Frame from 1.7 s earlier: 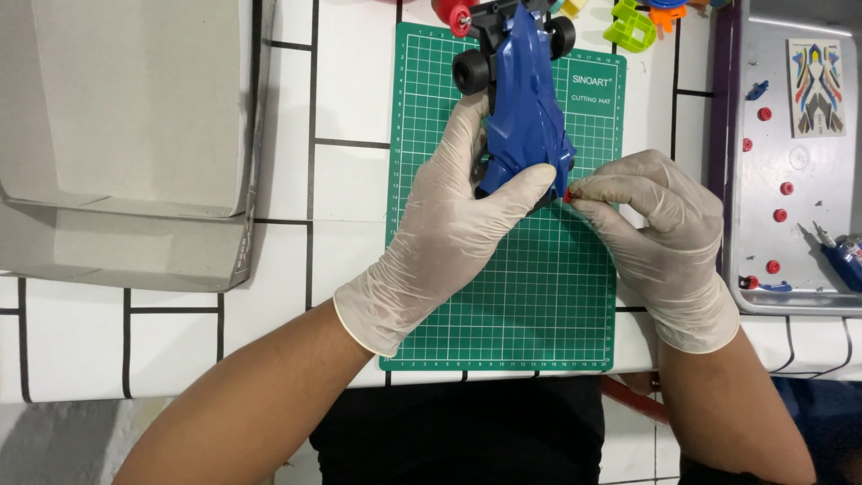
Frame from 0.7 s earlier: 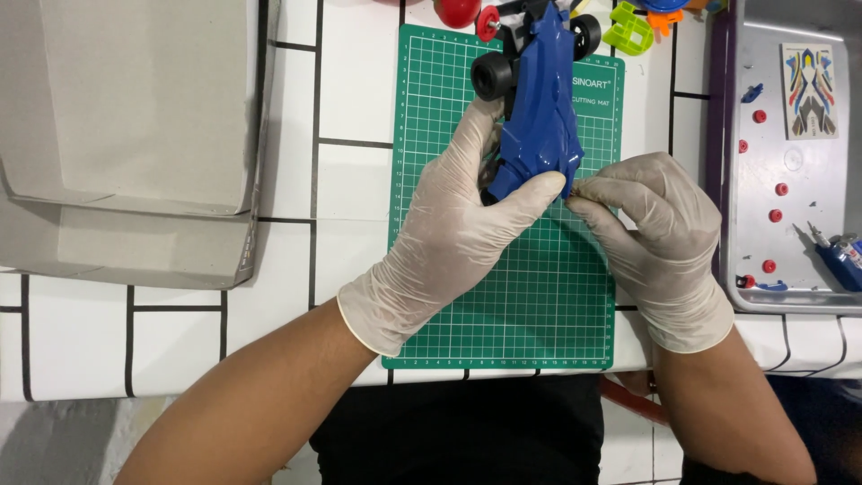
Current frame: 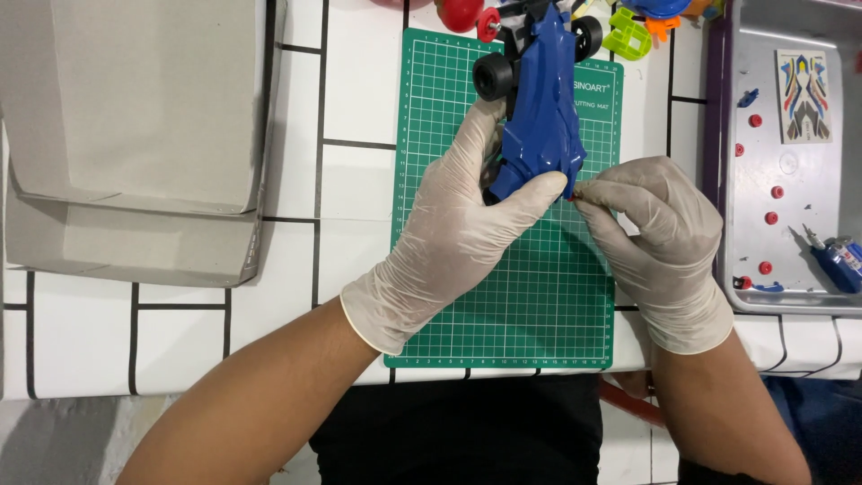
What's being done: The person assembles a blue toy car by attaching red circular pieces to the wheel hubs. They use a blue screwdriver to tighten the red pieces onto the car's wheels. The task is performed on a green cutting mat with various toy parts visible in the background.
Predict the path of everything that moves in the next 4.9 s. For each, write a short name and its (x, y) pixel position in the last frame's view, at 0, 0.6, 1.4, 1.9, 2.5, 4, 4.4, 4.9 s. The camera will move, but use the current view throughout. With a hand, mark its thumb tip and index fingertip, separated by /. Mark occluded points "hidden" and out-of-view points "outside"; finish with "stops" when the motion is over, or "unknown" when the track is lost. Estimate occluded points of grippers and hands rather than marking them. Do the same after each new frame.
blue toy car: (540, 108) (539, 107) (547, 107) (535, 108) (514, 87) (502, 106) (508, 108) (509, 106)
red roller ring: (743, 283) (743, 283) (743, 283) (743, 283) (747, 284) (559, 224) (539, 223) (533, 220)
red roller ring: (574, 195) (572, 196) (580, 197) (596, 198) (573, 172) (601, 158) stops
left hand: (560, 175)/(532, 79) (559, 177)/(528, 75) (569, 176)/(544, 87) (559, 162)/(533, 86) (534, 137)/(506, 76) (525, 137)/(515, 101) (541, 141)/(496, 83) (535, 133)/(489, 72)
right hand: (580, 183)/(587, 189) (573, 190)/(588, 186) (576, 196)/(587, 188) (841, 250)/(845, 239) (755, 286)/(767, 300) (558, 241)/(564, 216) (534, 240)/(549, 209) (528, 234)/(541, 204)

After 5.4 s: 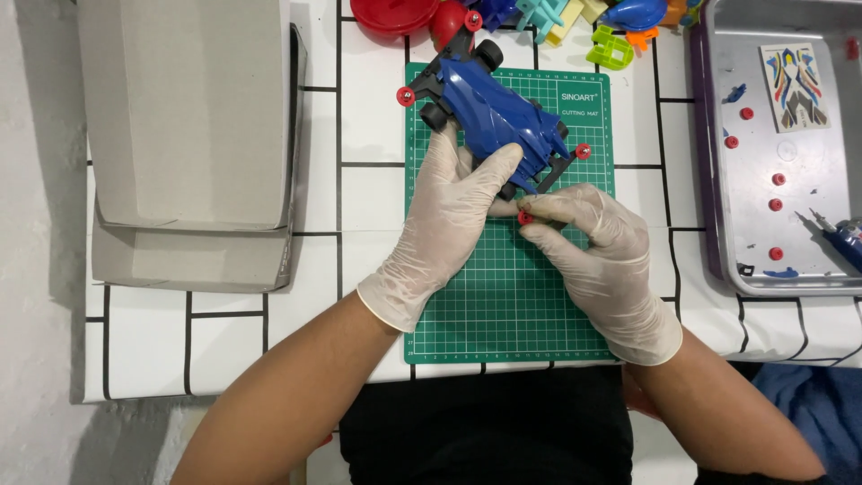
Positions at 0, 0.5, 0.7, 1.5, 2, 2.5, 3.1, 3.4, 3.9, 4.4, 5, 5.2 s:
blue toy car: (493, 119) (478, 106) (482, 109) (506, 123) (507, 123) (509, 128) (521, 135) (524, 138) (523, 137) stops
red roller ring: (524, 217) (516, 204) (516, 207) (513, 222) (514, 223) (529, 225) stops
red roller ring: (583, 151) (575, 132) (578, 138) (588, 171) (591, 171) (594, 169) (577, 175) stops
left hand: (525, 143)/(484, 92) (507, 131)/(457, 77) (507, 135)/(459, 82) (516, 150)/(506, 112) (517, 152)/(510, 115) (524, 156)/(509, 116) (532, 172)/(515, 114) (536, 175)/(511, 105) (535, 177)/(510, 105) (537, 177)/(510, 107) (536, 177)/(513, 106) (539, 175)/(515, 101)
right hand: (517, 228)/(527, 202) (518, 232)/(540, 197) (550, 220)/(574, 205) (779, 256)/(763, 252) (766, 241)/(761, 240) (651, 245)/(664, 237) (547, 232)/(552, 223) (539, 235)/(543, 223) (537, 233)/(540, 223) (535, 231)/(539, 223) (530, 233)/(542, 223) (527, 237)/(543, 224)

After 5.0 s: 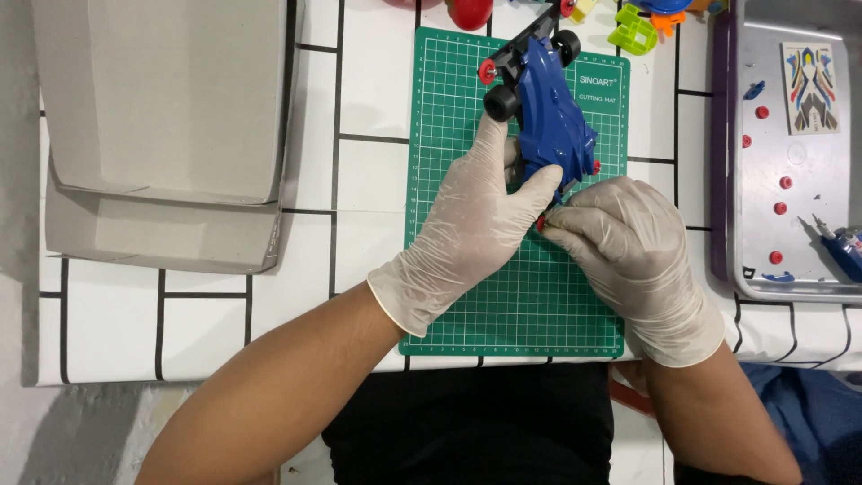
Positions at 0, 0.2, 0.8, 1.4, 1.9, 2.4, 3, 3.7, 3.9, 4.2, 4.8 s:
blue toy car: (550, 115) (552, 112) (545, 100) (517, 93) (531, 94) (552, 106) (552, 106) (554, 105) stops
red roller ring: (541, 222) (543, 221) (548, 211) (544, 197) (550, 202) (560, 217) (556, 219) stops
red roller ring: (597, 167) (598, 165) (611, 147) (608, 133) (617, 138) (623, 152) (618, 154) stops
left hand: (559, 164)/(539, 83) (563, 162)/(542, 77) (558, 152)/(525, 64) (536, 132)/(515, 78) (549, 139)/(522, 74) (568, 159)/(530, 71) (569, 162)/(537, 74) stops
right hand: (541, 224)/(556, 214) (538, 228)/(557, 215) (569, 212)/(582, 205) (559, 265)/(561, 255) (573, 256)/(580, 243) (571, 219)/(578, 211) (567, 219)/(570, 211) (559, 213)/(571, 210) (560, 215)/(571, 212) stops

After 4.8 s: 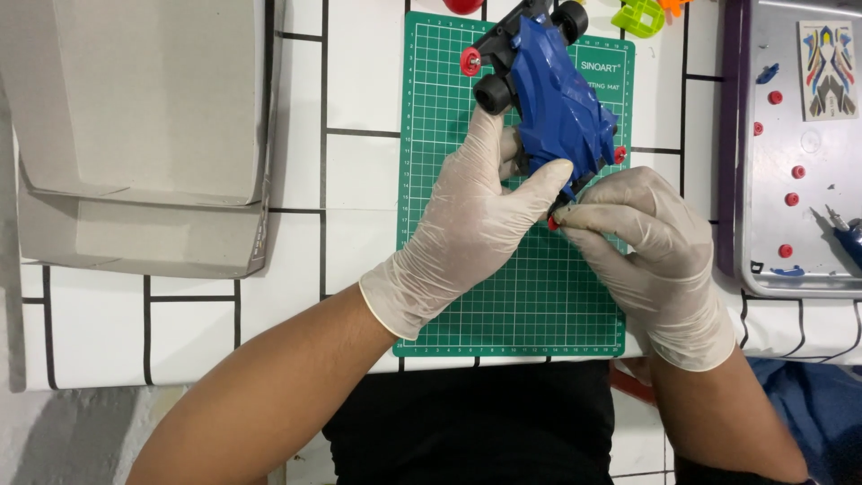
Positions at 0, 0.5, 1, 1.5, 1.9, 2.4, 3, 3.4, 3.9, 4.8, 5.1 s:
blue toy car: (556, 101) (553, 101) (549, 100) (545, 101) (541, 92) (542, 98) (529, 128) (530, 146) (532, 161) (540, 174) (542, 175)
red roller ring: (552, 224) (553, 224) (552, 223) (551, 221) (547, 217) (523, 221) (491, 233) (477, 241) (496, 269) (514, 276) (514, 274)
red roller ring: (620, 155) (619, 156) (617, 154) (615, 151) (627, 151) (623, 179) (583, 219) (574, 241) (592, 248) (587, 235) (585, 233)
blue screwdriver: (847, 238) (847, 238) (847, 238) (847, 238) (847, 238) (847, 238) outside (855, 238) (832, 174) (717, 69) (712, 68)
left hand: (572, 164)/(535, 60) (570, 162)/(536, 62) (568, 159)/(536, 66) (561, 159)/(524, 65) (555, 144)/(522, 52) (549, 141)/(536, 64) (540, 142)/(529, 90) (536, 136)/(535, 107) (557, 149)/(559, 157) (569, 163)/(569, 144) (570, 165)/(568, 140)
right hand: (561, 219)/(566, 214) (560, 220)/(567, 213) (560, 217)/(568, 212) (562, 216)/(568, 213) (624, 209)/(628, 191) (693, 167)/(687, 153) outside (839, 244)/(847, 228) (794, 176)/(836, 128) (678, 75)/(795, 2) (674, 76)/outside

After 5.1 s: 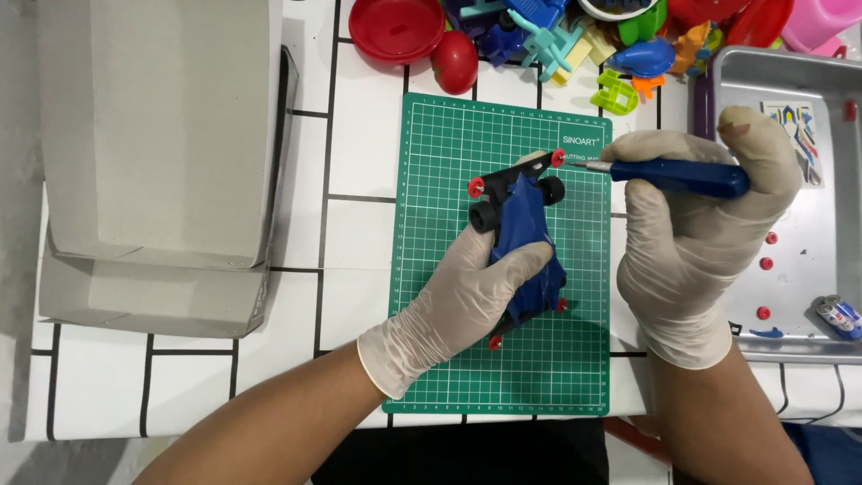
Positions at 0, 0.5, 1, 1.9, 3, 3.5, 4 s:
blue toy car: (523, 249) (523, 248) (522, 248) (525, 249) (526, 266) stops
red roller ring: (496, 342) (495, 341) (494, 340) (493, 340) (481, 357) stops
red roller ring: (562, 306) (560, 305) (558, 304) (559, 308) (544, 339) stops
blue screwdriver: (665, 174) (658, 174) (656, 168) (667, 168) (604, 230) stops
left hand: (545, 245)/(547, 215) (545, 243)/(545, 184) (545, 243)/(548, 182) (547, 247)/(552, 194) (551, 264)/(552, 198) (552, 262)/(556, 202) (552, 263)/(558, 204)
right hand: (634, 175)/(726, 129) (635, 173)/(707, 139) (623, 171)/(695, 135) (619, 154)/(688, 149) (574, 229)/(643, 221) (573, 226)/(640, 220) (570, 231)/(631, 222)

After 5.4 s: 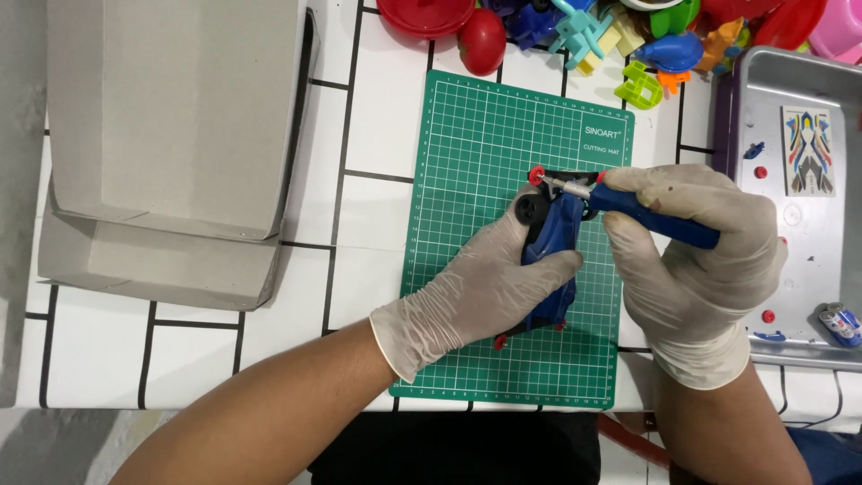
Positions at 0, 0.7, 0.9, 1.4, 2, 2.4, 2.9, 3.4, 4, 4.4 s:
blue toy car: (550, 253) (550, 253) (549, 251) (517, 195) (516, 188) (516, 189) (515, 189) (517, 190) (515, 188) (523, 183)
red roller ring: (500, 341) (501, 342) (500, 340) (501, 303) (515, 296) (514, 293) (513, 294) (513, 294) (521, 291) (518, 284)
red roller ring: (560, 326) (559, 326) (559, 324) (592, 266) (599, 250) (592, 250) (590, 250) (586, 253) (586, 247) (593, 245)
blue screwdriver: (638, 212) (647, 210) (638, 205) (787, 265) (712, 255) (689, 253) (681, 250) (671, 250) (617, 312) (642, 276)
left hand: (581, 253)/(583, 205) (580, 253)/(583, 200) (580, 250)/(579, 197) (531, 177)/(554, 150) (530, 182)/(542, 141) (529, 184)/(536, 149) (530, 185)/(539, 146) (533, 189)/(539, 148) (531, 179)/(538, 162) (534, 195)/(539, 156)
right hand: (609, 205)/(655, 196) (608, 189)/(649, 192) (598, 183)/(654, 193) (783, 286)/(813, 248) (691, 265)/(783, 238) (672, 266)/(746, 234) (657, 260)/(729, 223) (618, 259)/(704, 216) (595, 329)/(673, 288) (632, 288)/(710, 239)

